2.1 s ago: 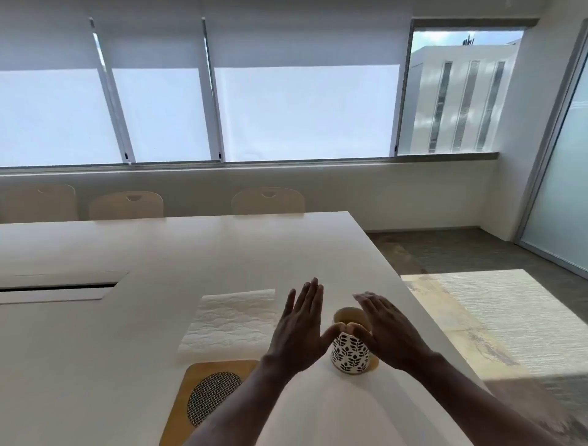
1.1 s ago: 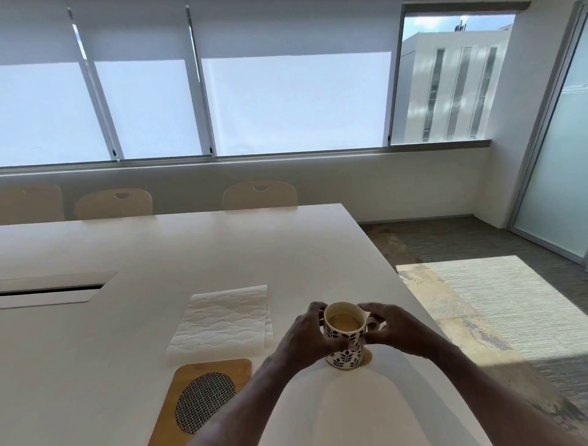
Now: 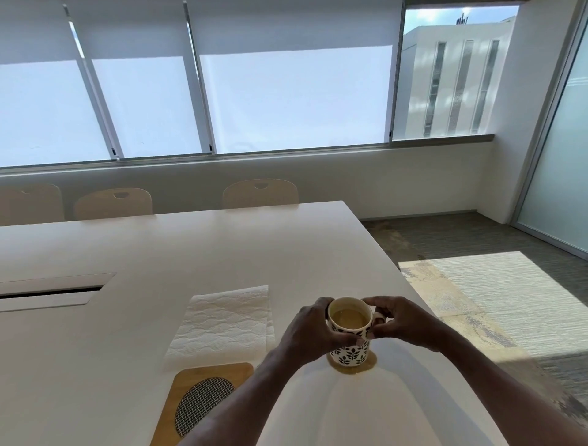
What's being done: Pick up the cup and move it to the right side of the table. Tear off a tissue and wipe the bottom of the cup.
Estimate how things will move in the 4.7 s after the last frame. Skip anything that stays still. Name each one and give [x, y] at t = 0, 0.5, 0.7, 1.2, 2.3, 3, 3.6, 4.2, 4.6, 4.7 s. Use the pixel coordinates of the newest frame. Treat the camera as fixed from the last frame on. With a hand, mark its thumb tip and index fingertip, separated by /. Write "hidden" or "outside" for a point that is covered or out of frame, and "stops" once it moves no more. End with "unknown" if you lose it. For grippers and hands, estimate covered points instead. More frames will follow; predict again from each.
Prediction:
white mug with black leaf pattern: [349, 335] [350, 332] [350, 326] [346, 293] [343, 271] [343, 274] [338, 275] stops
left hand: [361, 339]/[342, 306] [360, 335]/[342, 304] [361, 330]/[342, 300] [357, 293]/[341, 270] [351, 276]/[338, 259] [347, 281]/[329, 258] [226, 289]/[229, 277] [190, 318]/[185, 322] [186, 313]/[178, 314] [184, 312]/[176, 314]
right hand: [365, 336]/[354, 306] [365, 332]/[354, 303] [365, 327]/[355, 300] [361, 293]/[352, 269] [352, 275]/[346, 256] [353, 278]/[350, 259] [286, 266]/[285, 260] [247, 331]/[254, 309] stops

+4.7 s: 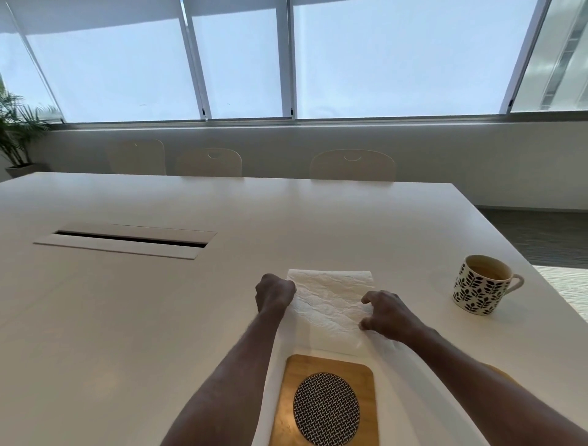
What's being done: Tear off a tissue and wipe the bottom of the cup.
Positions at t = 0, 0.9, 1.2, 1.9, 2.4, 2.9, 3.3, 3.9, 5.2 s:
white mug with black leaf pattern: [482, 285] [482, 285] [482, 285] [482, 285] [482, 285] [482, 285] [492, 291] [505, 279] [510, 282]
white paper tissue: [328, 305] [346, 277] [386, 266] [452, 297] [532, 266] [523, 280] [539, 298] [542, 325] [560, 311]
left hand: [290, 289]/[283, 290] [328, 260]/[330, 257] [370, 255]/[361, 240] [423, 269]/[420, 271] [458, 273]/[458, 245] [459, 273]/[470, 269] [508, 251]/[501, 263] [506, 267]/[490, 272] [531, 280]/[486, 229]
right hand: [358, 325]/[364, 299] [357, 292]/[358, 266] [387, 278]/[405, 270] [451, 290]/[443, 285] [542, 299]/[546, 272] [488, 318]/[500, 284] [495, 315]/[506, 293] [475, 310]/[471, 305] [568, 313]/[561, 298]

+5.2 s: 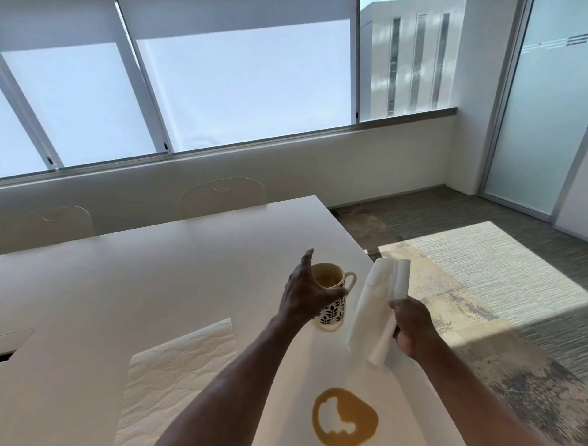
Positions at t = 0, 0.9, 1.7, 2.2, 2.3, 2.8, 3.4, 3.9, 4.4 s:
white mug with black leaf pattern: [330, 300] [314, 295] [326, 300] [302, 297] [300, 298] [315, 302] [296, 294] [298, 301] [276, 296]
white paper tissue: [379, 309] [333, 314] [316, 324] [334, 305] [336, 303] [351, 292] [335, 296] [314, 324] [340, 307]
left hand: [348, 291]/[310, 249] [335, 273]/[286, 230] [346, 276]/[289, 231] [323, 277]/[269, 233] [324, 276]/[269, 232] [338, 279]/[280, 234] [320, 271]/[263, 234] [321, 278]/[265, 238] [305, 269]/[248, 234]
right hand: [388, 306]/[384, 292] [339, 298]/[313, 289] [338, 297]/[322, 282] [346, 302]/[323, 293] [351, 301]/[328, 295] [347, 290]/[332, 278] [332, 306]/[323, 292] [315, 309]/[305, 294] [355, 305]/[340, 295]

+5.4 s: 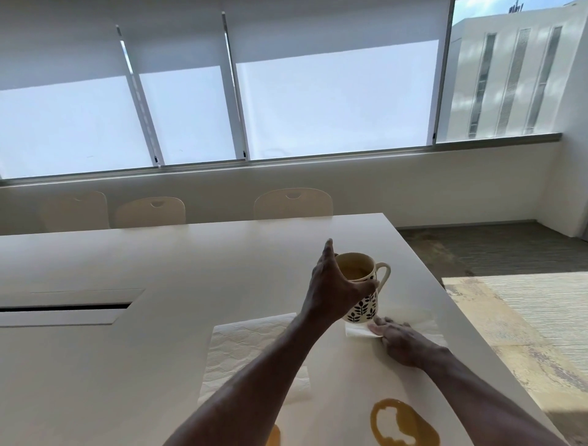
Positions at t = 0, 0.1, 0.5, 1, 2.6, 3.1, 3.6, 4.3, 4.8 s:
white mug with black leaf pattern: [359, 291] [359, 291] [364, 288] [363, 288] [362, 290] [377, 287] [384, 294] [386, 300] [383, 306]
white paper tissue: [400, 321] [401, 321] [400, 331] [391, 335] [400, 325] [386, 338] [365, 370] [385, 367] [385, 367]
left hand: [377, 280]/[328, 238] [378, 281]/[329, 238] [384, 280]/[333, 235] [383, 280]/[332, 234] [383, 282]/[329, 234] [402, 281]/[347, 230] [409, 291]/[361, 232] [408, 305]/[367, 245] [402, 310]/[361, 254]
right hand: [385, 333]/[369, 319] [386, 335]/[369, 321] [385, 345]/[370, 332] [371, 349]/[379, 321] [381, 332]/[382, 313] [368, 356]/[367, 330] [387, 383]/[375, 360] [410, 283]/[404, 290] [406, 291]/[401, 299]

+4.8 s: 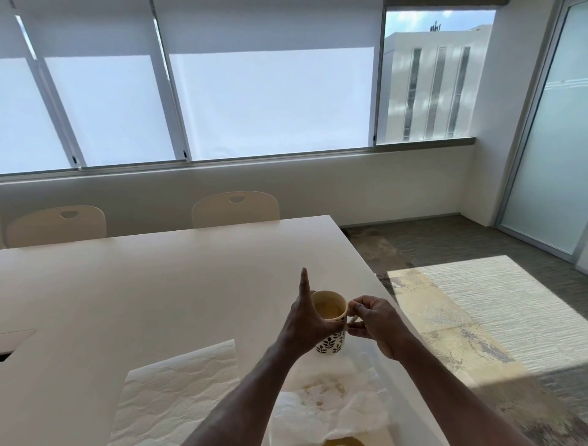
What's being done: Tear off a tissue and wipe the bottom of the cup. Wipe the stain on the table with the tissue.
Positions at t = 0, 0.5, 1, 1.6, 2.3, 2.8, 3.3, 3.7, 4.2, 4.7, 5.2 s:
white paper tissue: [329, 402] [329, 402] [329, 402] outside outside outside outside outside outside outside outside
left hand: [348, 328]/[303, 268] [346, 331]/[312, 282] [336, 417]/[320, 365] outside outside/[331, 431] outside/[327, 434] outside/[338, 436] outside/[305, 438] outside/[331, 443] outside outside
right hand: [352, 304]/[347, 313] [350, 307]/[346, 315] [372, 405]/[342, 382] outside/[361, 439] outside/[334, 439] outside/[329, 436] outside/[330, 427] outside/[348, 417] outside/[337, 445] outside outside

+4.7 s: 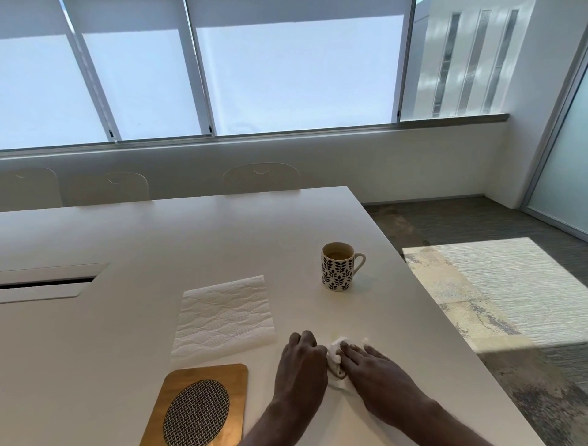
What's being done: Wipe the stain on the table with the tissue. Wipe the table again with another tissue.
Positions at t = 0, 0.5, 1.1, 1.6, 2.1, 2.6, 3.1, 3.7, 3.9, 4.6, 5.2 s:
white paper tissue: [337, 359] [341, 355] [334, 353] [354, 310] [448, 316] [573, 364] outside outside outside hidden hidden
left hand: [319, 352]/[324, 353] [326, 350]/[328, 358] [321, 354]/[320, 356] [355, 302]/[356, 303] [454, 322]/[454, 318] [555, 362]/[562, 361] outside outside outside [526, 370]/[521, 343] [369, 334]/[367, 316]
right hand: [355, 367]/[333, 340] [350, 357]/[347, 367] [349, 360]/[338, 362] [362, 305]/[348, 295] [449, 330]/[453, 306] [577, 375]/[561, 354] outside outside outside [554, 381]/[555, 362] [384, 341]/[384, 322]

